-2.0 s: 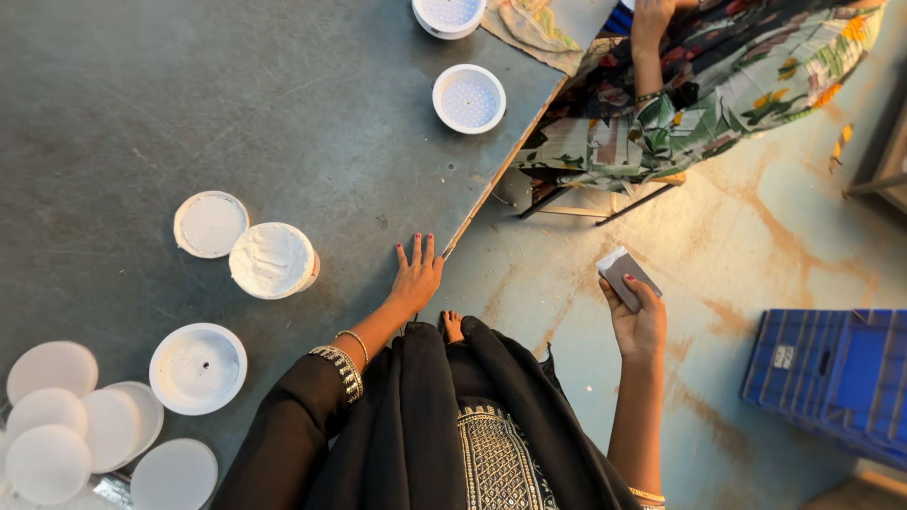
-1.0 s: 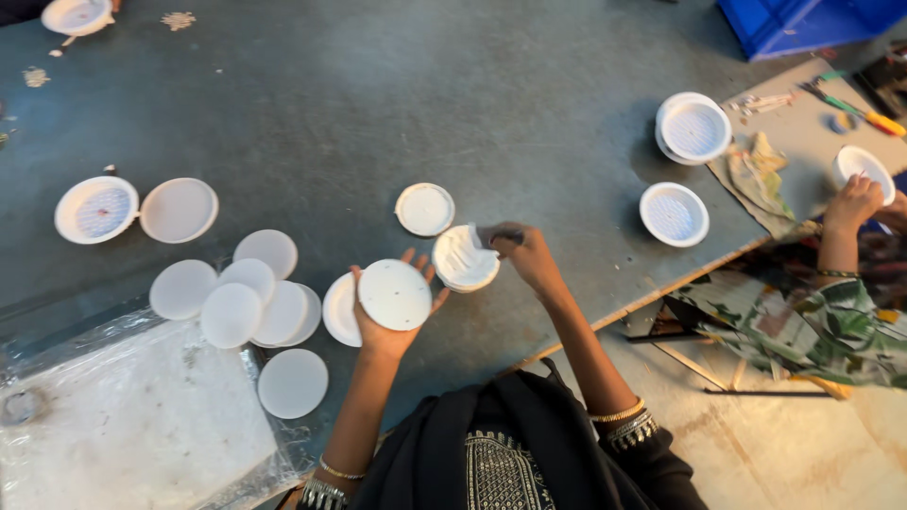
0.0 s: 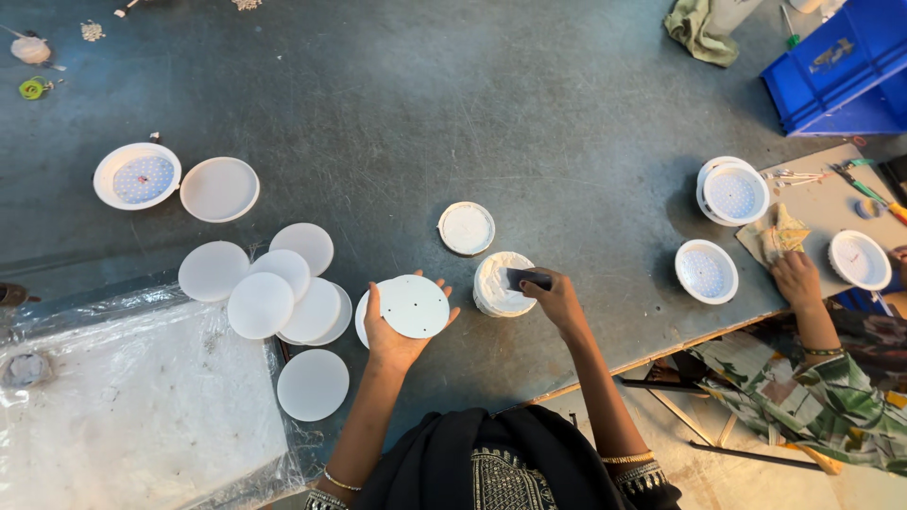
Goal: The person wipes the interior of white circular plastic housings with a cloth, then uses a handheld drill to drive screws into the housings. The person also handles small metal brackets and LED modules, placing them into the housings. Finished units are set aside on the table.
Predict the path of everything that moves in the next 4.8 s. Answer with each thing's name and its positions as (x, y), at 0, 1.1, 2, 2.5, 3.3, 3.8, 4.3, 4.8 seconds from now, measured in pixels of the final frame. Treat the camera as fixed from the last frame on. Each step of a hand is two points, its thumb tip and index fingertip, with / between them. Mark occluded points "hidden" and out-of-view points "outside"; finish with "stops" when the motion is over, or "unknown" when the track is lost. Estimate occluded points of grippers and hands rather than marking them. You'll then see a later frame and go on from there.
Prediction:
metal scraper: (524, 279) (455, 300) (489, 301) (487, 350) (484, 325) (486, 289) (486, 302) (493, 330)
round LED board: (412, 306) (440, 297) (463, 309) (463, 308) (460, 297) (454, 296) (452, 299) (453, 307)
left hand: (368, 284)/(420, 274) (410, 283)/(444, 266) (450, 282)/(471, 275) (428, 271)/(481, 281) (459, 288)/(454, 262) (446, 291)/(448, 257) (429, 284)/(457, 267) (414, 280)/(463, 275)
right hand: (524, 284)/(521, 275) (467, 331)/(460, 306) (484, 309)/(479, 289) (493, 353)/(478, 332) (478, 329)/(476, 311) (484, 298)/(480, 284) (477, 308)/(467, 291) (486, 335)/(471, 313)

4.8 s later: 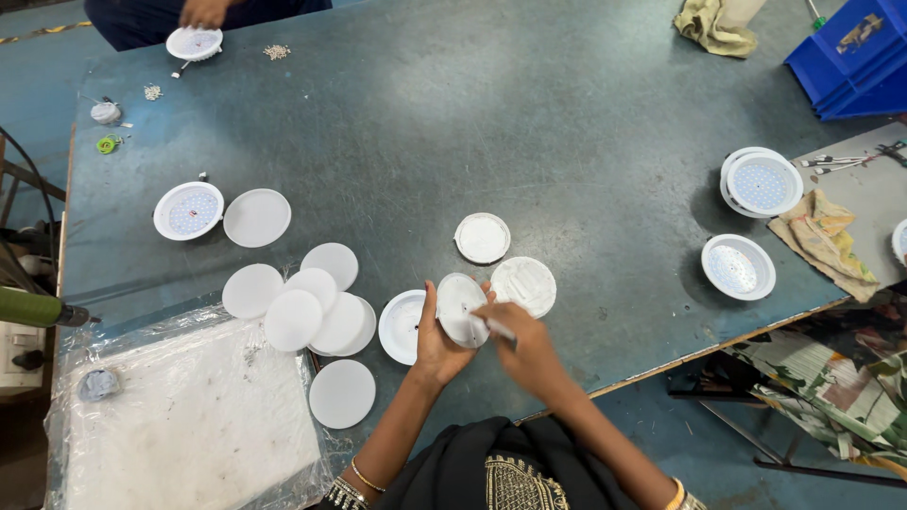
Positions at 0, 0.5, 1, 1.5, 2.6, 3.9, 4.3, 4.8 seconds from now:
metal scraper: (499, 327) (475, 342) (452, 339) (568, 305) (795, 301) (640, 229) (525, 214) (506, 209)
round LED board: (462, 309) (455, 310) (434, 310) (419, 324) (465, 364) (669, 259) stops
white round light housing: (407, 327) (407, 327) (407, 327) (407, 327) (488, 357) (670, 257) stops
left hand: (423, 285)/(471, 278) (411, 290)/(462, 282) (392, 294)/(433, 290) (457, 330)/(426, 292) (454, 386)/(439, 381) (440, 245)/(446, 260) (439, 221)/(449, 238) (443, 214)/(451, 235)
right hand: (493, 333)/(475, 312) (481, 351)/(463, 328) (473, 359)/(454, 334) (569, 311)/(566, 294) (796, 309)/(793, 295) (653, 228)/(637, 227) (522, 199)/(514, 201) (503, 197)/(496, 201)

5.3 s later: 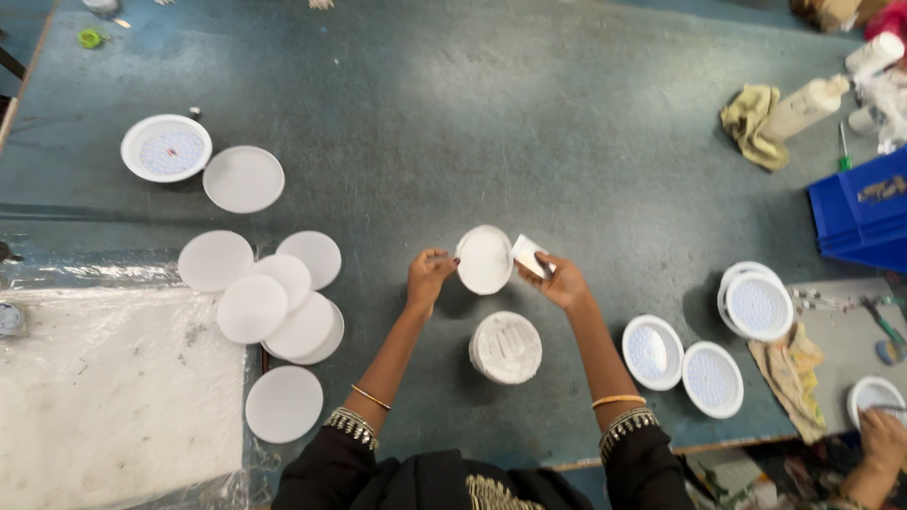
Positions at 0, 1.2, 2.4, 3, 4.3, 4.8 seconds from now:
metal scraper: (531, 256) (538, 350) stops
white tub lid: (483, 259) (503, 344) stops
patterned cloth rag: (791, 373) (791, 373) (770, 359) (639, 386) (238, 486) (244, 442)
left hand: (457, 255)/(451, 246) (514, 399)/(510, 371) (754, 337)/(746, 314) (625, 401)/(634, 374) (218, 500)/(227, 476) (237, 450)/(244, 425)
right hand: (537, 247)/(527, 244) (543, 337)/(546, 338) (820, 389)/(818, 370) (684, 393)/(667, 372) outside (255, 492)/(247, 450)

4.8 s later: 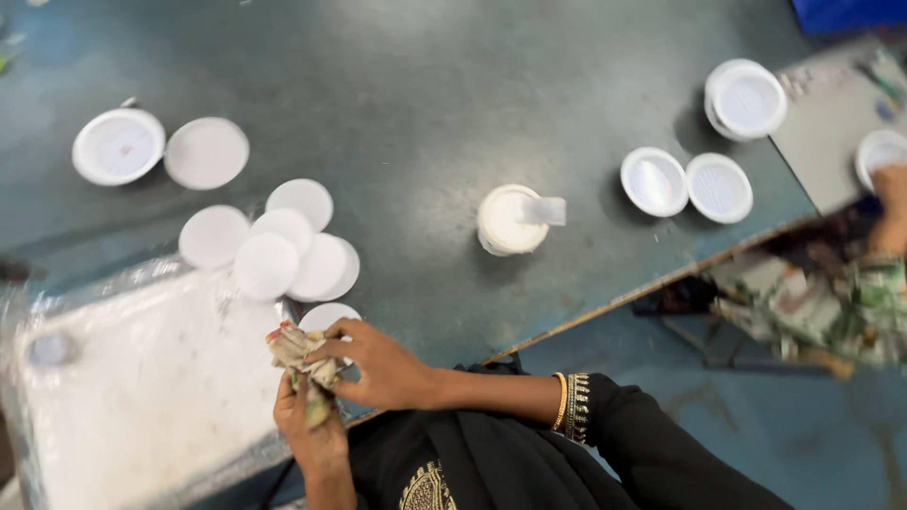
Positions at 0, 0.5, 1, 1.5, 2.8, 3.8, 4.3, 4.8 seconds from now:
white paste tub: (510, 224) (510, 224) (510, 224) (510, 223) (558, 242) stops
white tub lid: (512, 217) (512, 217) (512, 217) (515, 216) (563, 238) stops
patterned cloth rag: (308, 364) (261, 330) (250, 336) (276, 319) (250, 354) (221, 399) hidden hidden
left hand: (305, 372)/(303, 353) (247, 317)/(258, 299) (236, 321)/(244, 311) (264, 285)/(285, 281) (229, 324)/(246, 325) (239, 403)/(232, 384) (270, 363)/(263, 344) (274, 365)/(264, 341)
right hand: (331, 385)/(310, 354) (269, 368)/(255, 333) (450, 261)/(481, 249) (482, 235)/(540, 223) (536, 290)/(536, 282) (250, 406)/(238, 381) (607, 178)/(614, 171) (315, 315)/(323, 303)

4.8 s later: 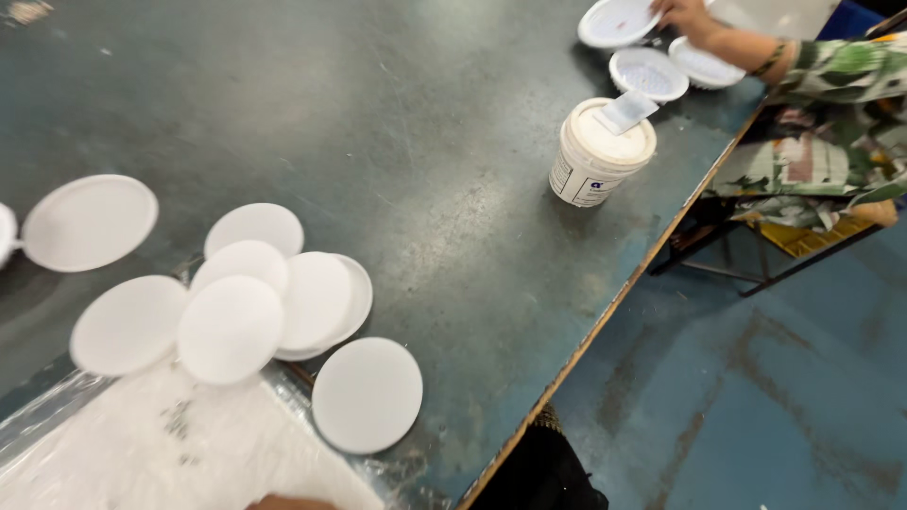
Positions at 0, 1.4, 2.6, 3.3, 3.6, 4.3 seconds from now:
patterned cloth rag: hidden hidden outside outside (176, 501) outside
white housing with LED board: (6, 234) (6, 234) (26, 315) outside outside outside
white housing with LED board: (619, 20) (463, 74) outside stops
left hand: (286, 500)/(261, 468) (307, 464)/(305, 455) outside/(282, 487) outside/(147, 486) outside outside/(177, 484)
right hand: (333, 358)/(340, 337) (454, 79)/(474, 66) (11, 275)/(34, 260) outside (228, 501)/(171, 486) outside

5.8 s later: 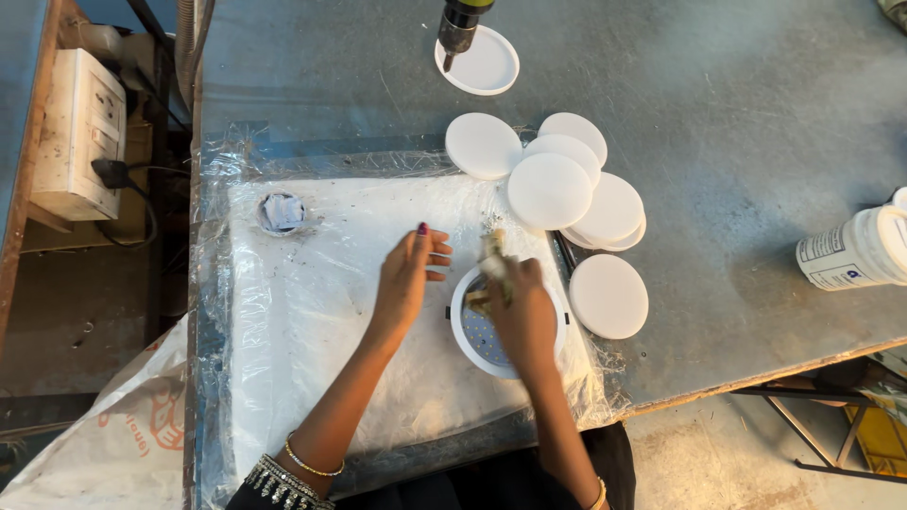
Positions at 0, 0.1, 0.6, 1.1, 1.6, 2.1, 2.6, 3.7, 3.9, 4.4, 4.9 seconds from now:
patterned cloth rag: (493, 272) (469, 288) (452, 223) (432, 275) (667, 224) (682, 229) stops
white housing with LED board: (503, 323) (503, 323) (503, 323) (503, 323) (503, 323) (503, 323) (503, 323) (503, 323) (503, 323) (522, 323) (534, 337)
white diffuser disc: (608, 296) (608, 296) (608, 296) (608, 296) (608, 296) (604, 292) (538, 307) (575, 326) (602, 330) (571, 391) (533, 387)
left hand: (420, 229)/(443, 239) (430, 238)/(447, 245) (454, 243)/(452, 214) (415, 219)/(420, 260) (486, 303)/(519, 275) (454, 267)/(458, 258) (497, 329)/(514, 289) (512, 320)/(503, 288) (462, 326)/(429, 325) (508, 317)/(493, 312) (531, 363)/(559, 323)
right hand: (503, 281)/(508, 254) (478, 311)/(473, 280) (448, 271)/(447, 238) (452, 302)/(459, 288) (663, 259)/(674, 215) (570, 323)/(633, 266) (499, 356)/(593, 277) (595, 352)/(600, 330) (616, 350)/(622, 332) (598, 411)/(597, 397) (565, 415)/(560, 399)

